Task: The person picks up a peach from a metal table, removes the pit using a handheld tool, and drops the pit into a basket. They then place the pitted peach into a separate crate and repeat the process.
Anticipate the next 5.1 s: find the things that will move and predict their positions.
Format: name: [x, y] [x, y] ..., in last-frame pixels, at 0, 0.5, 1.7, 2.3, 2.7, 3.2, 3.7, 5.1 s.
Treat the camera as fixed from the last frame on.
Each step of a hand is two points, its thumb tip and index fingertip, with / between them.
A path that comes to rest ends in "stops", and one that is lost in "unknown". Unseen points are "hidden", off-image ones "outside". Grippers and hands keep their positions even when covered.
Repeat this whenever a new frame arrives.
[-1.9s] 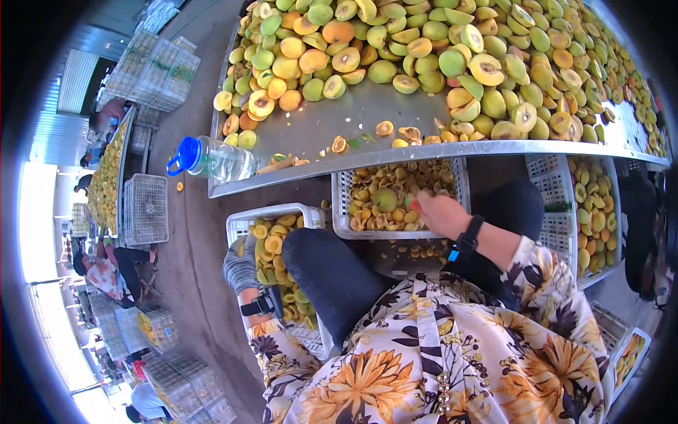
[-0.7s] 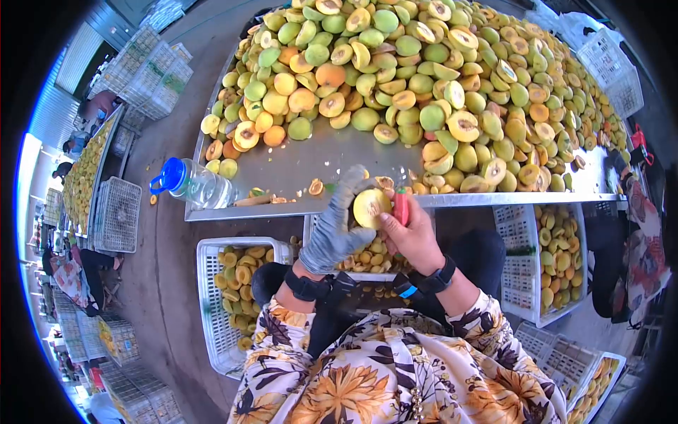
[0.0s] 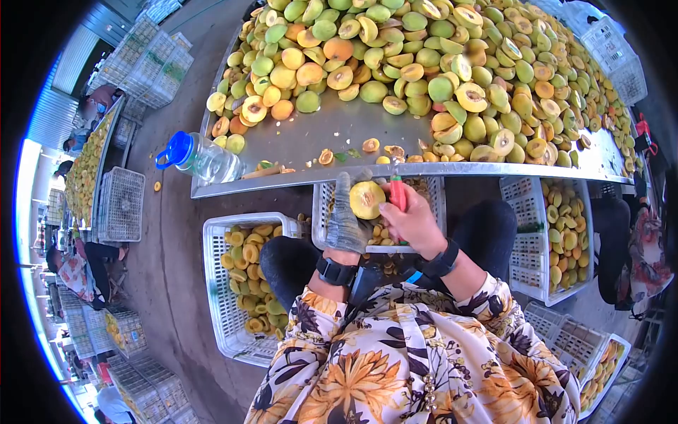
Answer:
red-handled pitting tool: [397, 191] [388, 214] [382, 224] [378, 222] [376, 223] [376, 222] [380, 218] [394, 219]
pale yellow peach half: [367, 199] [372, 196] [373, 198] [370, 197] [368, 197] [369, 196] [371, 195] [230, 251]
left hand: [341, 179]/[362, 176] [346, 180]/[364, 175] [367, 164]/[377, 178] [366, 164]/[376, 180] [360, 162]/[373, 181] [364, 163]/[377, 182] [364, 162]/[376, 179] [244, 244]/[234, 239]
right hand: [382, 206]/[385, 189] [384, 230]/[390, 216] [380, 244]/[381, 233] [375, 244]/[378, 235] [375, 245]/[375, 235] [377, 251]/[373, 245] [379, 246]/[374, 243] [389, 240]/[393, 224]

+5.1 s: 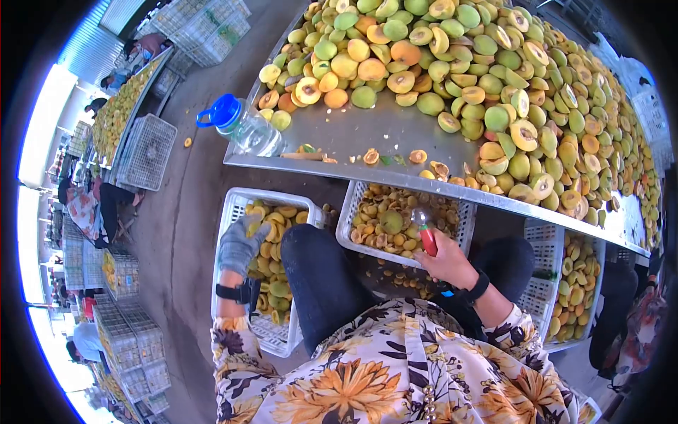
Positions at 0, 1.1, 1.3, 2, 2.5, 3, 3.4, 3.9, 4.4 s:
red-handled pitting tool: [426, 235] [453, 198] [440, 212] [420, 257] [428, 253] [420, 235] [408, 254] stops
green-skinned peach half: [363, 96] [412, 190] [415, 218] [386, 232] [400, 255] [396, 238] [398, 233] [408, 243] [408, 238]
left hand: [270, 223]/[260, 215] [398, 158]/[406, 164] [392, 178]/[414, 200] [353, 203]/[388, 209] [388, 220]/[405, 233] [380, 215]/[400, 211] [375, 213]/[393, 208] [408, 212]/[416, 213] [409, 213]/[412, 212]
right hand: [417, 256]/[423, 240] [433, 215]/[454, 180] [417, 230]/[430, 209] [406, 270]/[420, 244] [416, 265]/[418, 247] [402, 244]/[414, 232] [398, 267]/[412, 260] [402, 278]/[406, 267] [403, 283]/[401, 277]

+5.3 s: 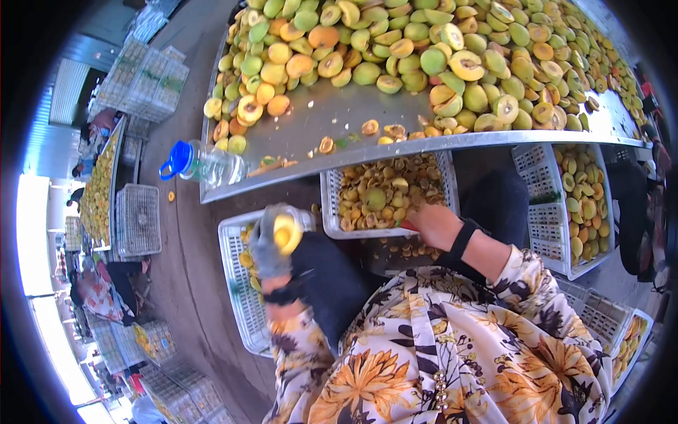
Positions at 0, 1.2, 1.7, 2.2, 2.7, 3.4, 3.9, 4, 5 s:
red-handled pitting tool: [409, 224] [441, 142] [405, 193] [398, 213] [396, 199] [389, 204] [388, 204] [386, 206] [442, 182]
yellow-green peach half: [389, 84] [398, 157] [375, 176] [380, 189] [380, 175] [372, 182] [376, 179] [371, 184] hidden
left hand: [289, 227]/[274, 209] [414, 156]/[408, 112] [351, 150]/[382, 149] [370, 149]/[390, 163] [359, 152]/[380, 152] [361, 148]/[383, 160] [371, 154]/[384, 164] [357, 147]/[382, 164] [436, 97]/[433, 67]
right hand: [415, 233]/[410, 224] [418, 153]/[419, 141] [395, 208]/[406, 194] [400, 229]/[401, 214] [393, 217]/[396, 201] [389, 231]/[386, 226] [391, 236]/[383, 234] [389, 237]/[381, 234] [434, 203]/[443, 189]

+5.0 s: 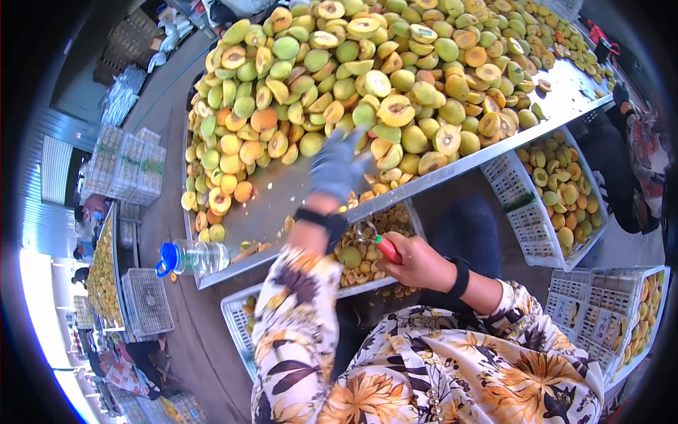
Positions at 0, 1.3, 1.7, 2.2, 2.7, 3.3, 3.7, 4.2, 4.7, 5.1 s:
red-handled pitting tool: [385, 246] [362, 242] [361, 253] [360, 255] [355, 267] [355, 260] [335, 294] [350, 238] [361, 234] [356, 241]
large yellow peach half: [396, 110] [327, 231] [336, 238] [339, 246] [336, 252] [338, 245] [322, 246] [332, 263] [335, 246] [327, 258]
left hand: [366, 160]/[357, 130] [301, 229]/[320, 213] [316, 242]/[321, 225] [335, 248]/[323, 228] [328, 237]/[335, 230] [323, 237]/[323, 225] [306, 234]/[320, 226] [300, 234]/[334, 227] [302, 242]/[316, 231] [302, 245]/[313, 236]
right hand: [380, 267]/[387, 251] [355, 257]/[359, 228] [365, 271]/[362, 246] [372, 275]/[373, 262] [368, 282]/[366, 270] [367, 281]/[365, 268] [353, 293]/[349, 283] [336, 266]/[342, 232] [342, 251]/[354, 246] [345, 260]/[351, 242]

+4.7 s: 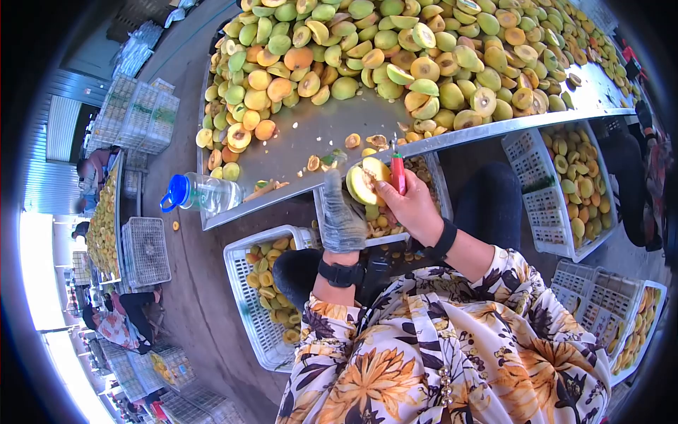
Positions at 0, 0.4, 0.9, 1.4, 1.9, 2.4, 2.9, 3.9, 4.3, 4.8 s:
red-handled pitting tool: [397, 172] [392, 177] [380, 177] [385, 196] [385, 202] [382, 215] [381, 215] [371, 223] [364, 231] [388, 201]
large yellow peach half: [368, 181] [359, 193] [370, 196] [352, 194] [366, 192] [368, 200] [373, 192] [359, 202] [358, 201] [327, 201]
left hand: [333, 174]/[347, 166] [332, 177]/[344, 171] [361, 184]/[356, 175] [328, 175]/[336, 171] [341, 175]/[351, 170] [361, 177]/[367, 172] [356, 177]/[355, 170] [339, 183]/[350, 172] [337, 183]/[355, 178] [298, 186]/[313, 180]
right hand: [376, 186]/[387, 184] [379, 196]/[387, 178] [379, 195]/[383, 180] [382, 215]/[392, 204] [388, 218]/[396, 211] [387, 231]/[387, 221] [384, 243]/[383, 237] [374, 252]/[369, 247] [367, 263]/[363, 259] [389, 223]/[391, 214]

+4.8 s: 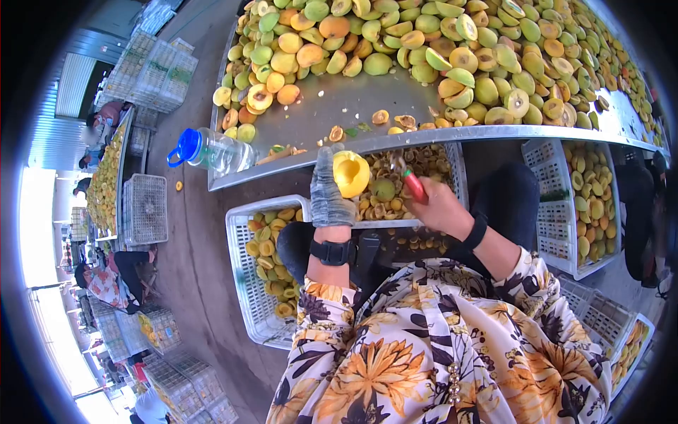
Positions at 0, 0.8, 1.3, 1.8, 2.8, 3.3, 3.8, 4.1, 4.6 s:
red-handled pitting tool: [412, 183] [379, 218] [385, 213] [388, 214] [426, 186] [428, 182] [463, 154] [440, 116] [423, 172]
large yellow peach half: [350, 174] [369, 183] [380, 185] [378, 184] [325, 201] hidden hidden hidden hidden
yellow peach half with brown pit: [337, 63] [337, 63] [337, 63] [337, 63] [337, 63] [337, 63] [350, 56] [417, 114] [393, 160]
left hand: [322, 153]/[338, 150] [354, 166]/[353, 157] [364, 167]/[362, 158] [363, 168]/[361, 159] [302, 191]/[317, 178] [288, 122]/[277, 114] [355, 67]/[348, 58] [409, 149]/[404, 114] [361, 148]/[379, 137]
right hand: [410, 206]/[413, 197] [380, 241]/[381, 239] [387, 230]/[388, 225] [391, 231]/[393, 225] [415, 207]/[415, 194] [421, 203]/[422, 185] [450, 168]/[449, 152] [431, 124]/[428, 120] [410, 184]/[422, 163]

